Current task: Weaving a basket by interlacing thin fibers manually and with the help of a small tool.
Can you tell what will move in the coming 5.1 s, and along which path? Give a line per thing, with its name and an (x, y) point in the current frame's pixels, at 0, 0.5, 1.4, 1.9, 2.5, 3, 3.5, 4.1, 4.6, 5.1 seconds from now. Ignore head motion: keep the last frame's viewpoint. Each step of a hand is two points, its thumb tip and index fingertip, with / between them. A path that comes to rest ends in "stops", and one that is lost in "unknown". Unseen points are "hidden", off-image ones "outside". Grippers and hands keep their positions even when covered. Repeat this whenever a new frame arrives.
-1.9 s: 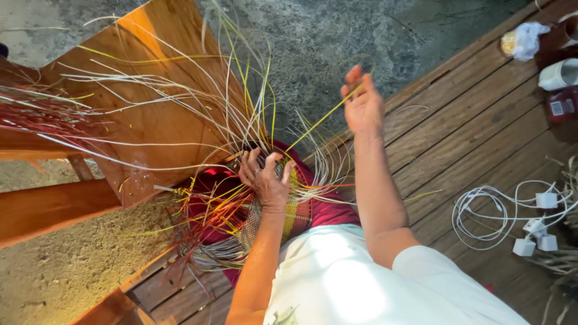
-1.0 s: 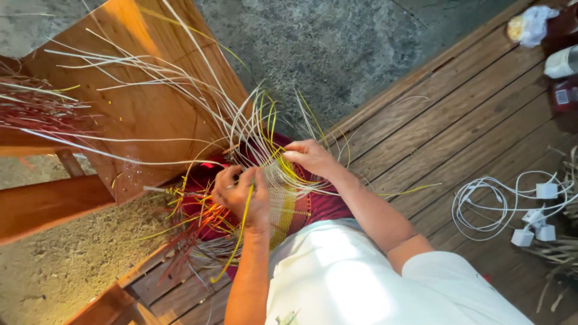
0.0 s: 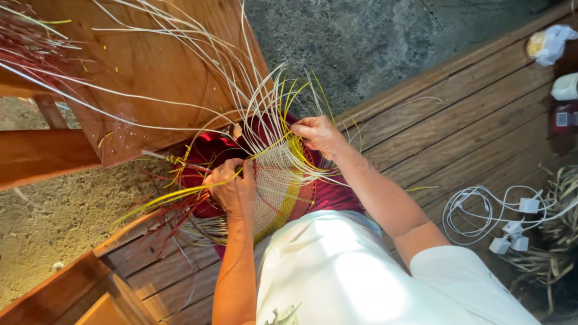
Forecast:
striped woven fiber basket piece: (275, 188) (276, 190) (268, 197) (270, 193) (275, 185) (275, 187) (274, 190) stops
long yellow fiber strand: (226, 177) (219, 171) (205, 137) (192, 157) (250, 152) (249, 159) (233, 179) (221, 184) (229, 171) (232, 169)
left hand: (249, 163)/(241, 165) (245, 161)/(238, 163) (217, 143)/(206, 150) (247, 156)/(244, 152) (247, 159)/(243, 157) (244, 168)/(236, 172) (176, 238)/(171, 240) (141, 266)/(140, 248) (222, 186)/(216, 186) (224, 183)/(218, 181)
right hand: (293, 129)/(293, 128) (292, 132)/(293, 130) (248, 145)/(254, 144) (251, 148)/(252, 148) (283, 120)/(279, 120) (289, 128)/(289, 129) (290, 132)/(289, 134) (290, 133)/(288, 133) (286, 132)/(287, 131) (286, 133)/(287, 131)

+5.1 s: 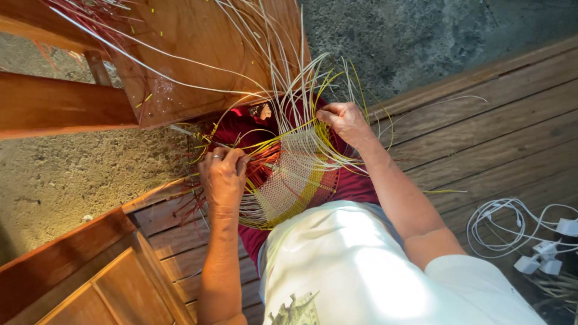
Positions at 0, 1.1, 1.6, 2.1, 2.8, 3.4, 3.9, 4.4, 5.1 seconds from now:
long yellow fiber strand: (257, 147) (249, 157) (251, 157) (252, 151) (253, 151) (253, 151) (255, 150) stops
left hand: (248, 159)/(243, 157) (226, 180)/(223, 174) (219, 183)/(224, 174) (217, 170)/(218, 167) (224, 163)/(224, 159) (227, 165)/(225, 165) (228, 159)/(225, 157) (229, 154)/(226, 152) (227, 153)/(221, 153)

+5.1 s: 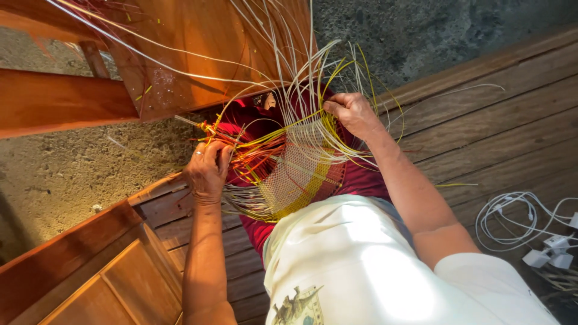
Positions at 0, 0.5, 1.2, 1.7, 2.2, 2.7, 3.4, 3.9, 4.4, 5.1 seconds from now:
striped woven fiber basket piece: (297, 172) (297, 171) (296, 173) (299, 172) (296, 172) (297, 171) (287, 180) stops
left hand: (229, 148)/(223, 148) (231, 150)/(226, 146) (223, 149)/(232, 137) (226, 148)/(234, 138) (228, 147)/(230, 136) (228, 144)/(230, 138) (230, 143)/(228, 138) (232, 146)/(224, 137) (232, 171)/(224, 166) (231, 176)/(225, 181)
right hand: (323, 107)/(324, 108) (322, 107)/(323, 108) (322, 108)/(322, 107) (326, 102)/(324, 102) (327, 106)/(323, 107) (323, 103)/(319, 99) (234, 145)/(237, 140) (233, 148)/(236, 144) (230, 146)/(234, 145) (237, 153)/(234, 151)

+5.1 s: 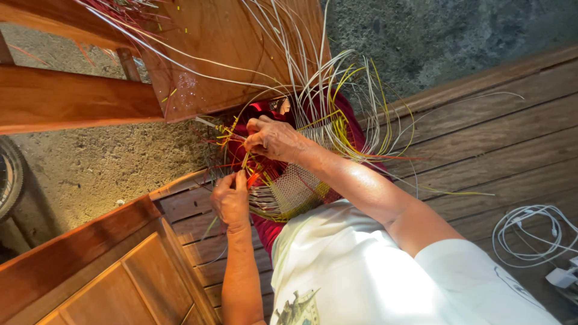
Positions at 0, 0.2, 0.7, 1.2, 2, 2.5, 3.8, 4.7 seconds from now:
striped woven fiber basket piece: (300, 180) (300, 177) (297, 179) (297, 178) (314, 171) (314, 168) (309, 167) (306, 166)
left hand: (244, 174)/(238, 178) (236, 167)/(230, 174) (236, 135)/(230, 138) (234, 123)/(225, 127) (255, 129)/(250, 120) (297, 124)/(292, 121) (300, 126)/(295, 122) (296, 122)/(292, 118)
right hand: (251, 151)/(249, 149) (253, 151)/(248, 146) (250, 148)/(252, 142) (253, 149)/(258, 146) (309, 100)/(306, 98) (336, 104)/(337, 106) (342, 145)/(323, 118) outside

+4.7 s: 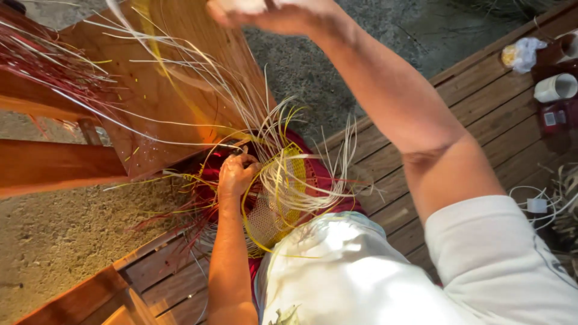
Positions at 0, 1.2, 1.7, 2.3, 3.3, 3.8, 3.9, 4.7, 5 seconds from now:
right hand: outside outside/(240, 7) (297, 124)/(294, 125) (287, 162)/(285, 155) (280, 154)/(279, 149) (275, 164)/(273, 139) (277, 163)/(276, 140) (262, 169)/(267, 156) (254, 182)/(269, 165)

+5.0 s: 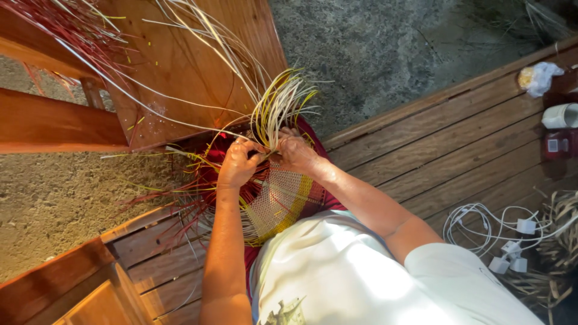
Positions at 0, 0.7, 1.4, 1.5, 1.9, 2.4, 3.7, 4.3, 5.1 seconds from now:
right hand: (261, 165)/(278, 150) (261, 152)/(274, 144) (266, 155)/(282, 146) (263, 158)/(284, 148) (268, 154)/(278, 145) (271, 154)/(278, 148) (268, 159)/(281, 149) (269, 151)/(276, 143) (271, 149)/(281, 146)

